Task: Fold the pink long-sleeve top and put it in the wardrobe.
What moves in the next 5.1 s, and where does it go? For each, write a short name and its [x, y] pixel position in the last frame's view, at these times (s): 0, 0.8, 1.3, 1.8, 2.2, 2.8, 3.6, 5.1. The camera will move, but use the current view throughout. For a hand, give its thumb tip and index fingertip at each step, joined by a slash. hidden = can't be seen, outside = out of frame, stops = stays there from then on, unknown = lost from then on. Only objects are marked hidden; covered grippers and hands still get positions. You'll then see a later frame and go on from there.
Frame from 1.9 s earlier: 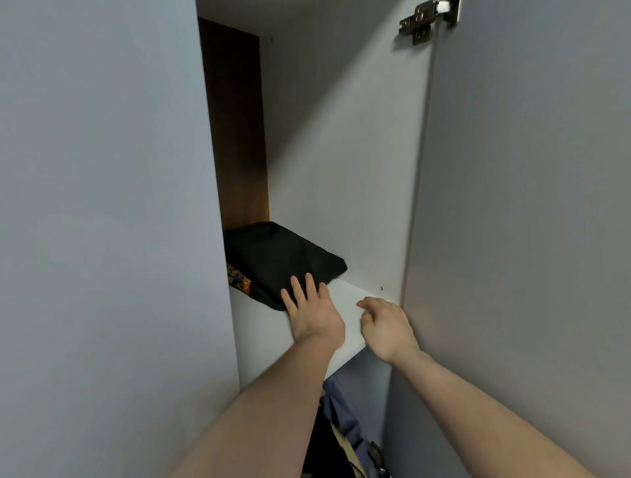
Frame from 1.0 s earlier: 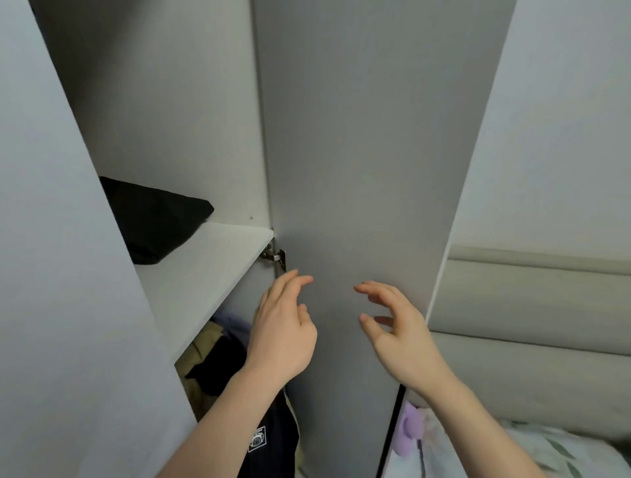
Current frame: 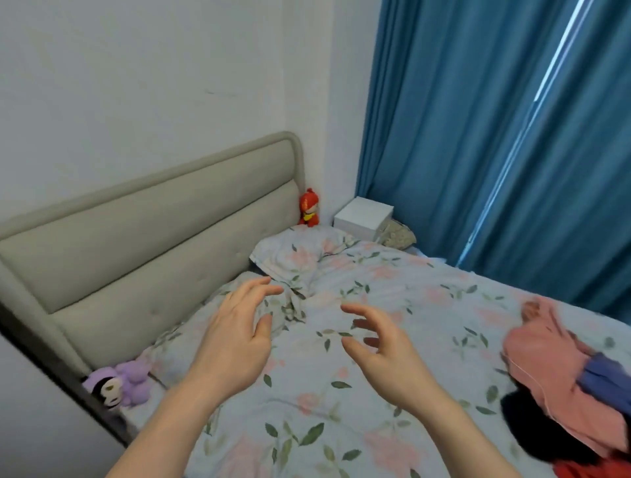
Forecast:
left hand: [266, 313]/[284, 290] [567, 470]/[607, 466] outside outside outside outside outside outside
right hand: [344, 334]/[340, 306] outside unknown

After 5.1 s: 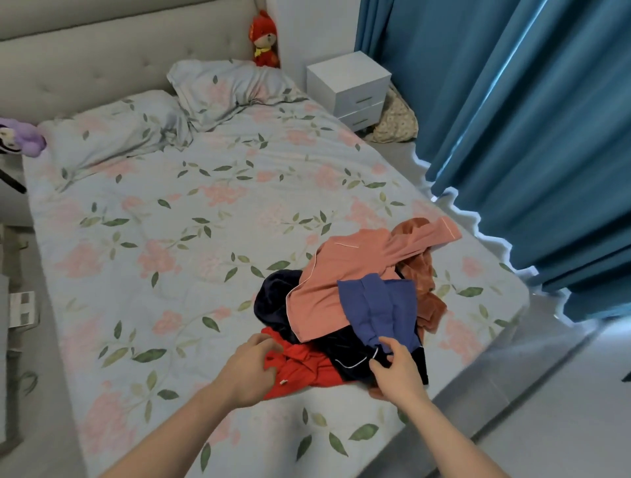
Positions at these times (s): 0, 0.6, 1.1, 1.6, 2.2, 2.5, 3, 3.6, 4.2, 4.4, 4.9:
pink long-sleeve top: [340, 271] [335, 272] [345, 265] [356, 226] [291, 300] [321, 331] [311, 346] [258, 387] outside outside [96, 474]
blue-purple garment: [381, 309] [381, 311] [384, 308] [397, 306] stops
left hand: [270, 368]/[282, 351] [311, 338]/[307, 328] [314, 311]/[309, 313] [326, 151]/[322, 169] [399, 143]/[341, 137] [233, 331]/[225, 315] [295, 309]/[276, 321] [214, 443]/[198, 392] outside outside outside
right hand: [371, 361]/[377, 340] [360, 343]/[378, 322] [409, 320]/[409, 326] [420, 296]/[419, 300] [355, 222]/[343, 221] [362, 290]/[317, 270] [362, 357]/[366, 311] [271, 403]/[251, 399] outside unknown

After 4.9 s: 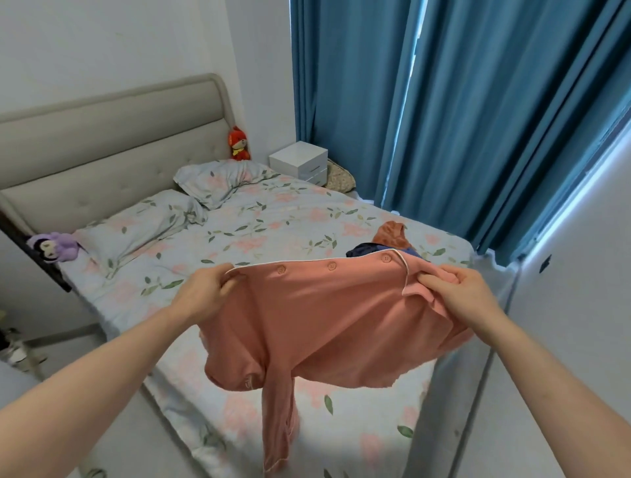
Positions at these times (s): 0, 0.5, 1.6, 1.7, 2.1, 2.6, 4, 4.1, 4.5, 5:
pink long-sleeve top: [325, 320] [255, 328] [200, 324] [207, 326] [216, 356] [197, 359] [234, 114] [229, 115] [237, 247] [235, 361]
left hand: [241, 275]/[232, 286] [226, 311]/[235, 294] [241, 270]/[249, 263] [240, 270]/[235, 270] [191, 273]/[184, 270] [165, 275]/[178, 274] [171, 43]/[184, 38] [170, 52]/[182, 49] [189, 221]/[194, 218] [166, 363]/[168, 364]
right hand: [417, 275]/[423, 284] [277, 261]/[270, 262] [182, 322]/[230, 311] [197, 325]/[236, 309] [286, 331]/[282, 344] [290, 380]/[278, 382] [337, 81]/[331, 81] [325, 95]/[317, 98] [303, 280]/[295, 273] [257, 435]/[254, 434]

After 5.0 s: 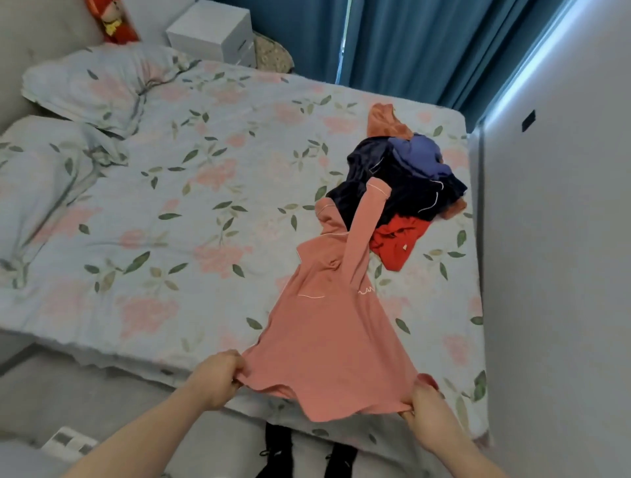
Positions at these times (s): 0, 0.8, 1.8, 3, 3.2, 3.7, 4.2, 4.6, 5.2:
pink long-sleeve top: [330, 340] [349, 333] [306, 308] [288, 288] [285, 263] [134, 242] [175, 225] [210, 240] [296, 186]
left hand: [239, 382]/[239, 379] [344, 292]/[341, 285] [226, 286]/[210, 271] [235, 248]/[241, 253] [209, 203]/[206, 213] [229, 91]/[221, 122] outside outside [135, 93]/[136, 88]
right hand: [407, 409]/[414, 414] [400, 340]/[399, 329] [348, 303]/[357, 294] [361, 248]/[371, 248] [404, 232]/[418, 230] [292, 239]/[342, 169] [345, 126]/[257, 196] [405, 159]/[381, 108] [524, 67]/[554, 36]

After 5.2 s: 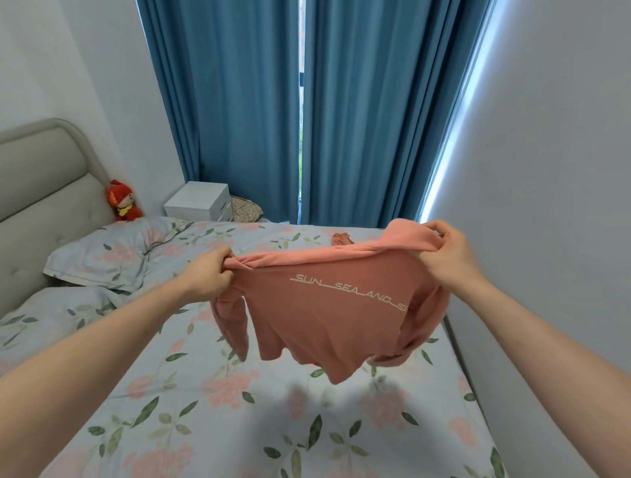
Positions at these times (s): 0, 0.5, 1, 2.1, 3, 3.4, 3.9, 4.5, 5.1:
pink long-sleeve top: [330, 306] [348, 359] [355, 425] [305, 406] [309, 423] [312, 419] [316, 421] [329, 420] [312, 417]
left hand: [229, 272]/[230, 270] [259, 316]/[257, 315] [234, 394]/[214, 397] [245, 414]/[233, 405] outside outside outside/[369, 469] outside [259, 424]/[251, 422]
right hand: [410, 246]/[415, 237] [450, 258]/[451, 255] [408, 342]/[403, 345] [321, 380]/[321, 362] outside outside/[364, 471] [428, 465]/[428, 463] [458, 401]/[469, 395] [335, 426]/[336, 407]

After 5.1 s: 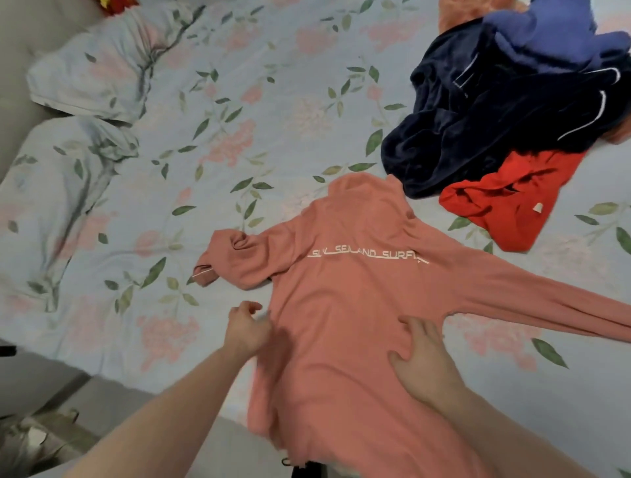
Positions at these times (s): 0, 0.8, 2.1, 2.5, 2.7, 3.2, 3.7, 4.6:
pink long-sleeve top: [350, 330] [311, 299] [299, 299] [325, 319] [343, 333] [351, 333] [345, 328] [348, 322]
left hand: [269, 321]/[260, 313] [169, 202]/[171, 199] [229, 229]/[237, 230] [280, 295]/[302, 294] [275, 371]/[302, 373] [278, 375]/[289, 380] [256, 395]/[274, 372] [309, 345]/[313, 322]
right hand: [390, 354]/[396, 320] [281, 263]/[302, 247] [333, 292]/[340, 267] [389, 344]/[395, 315] [383, 362]/[388, 332] [282, 410]/[295, 387] [278, 422]/[296, 410] [377, 380]/[374, 360]

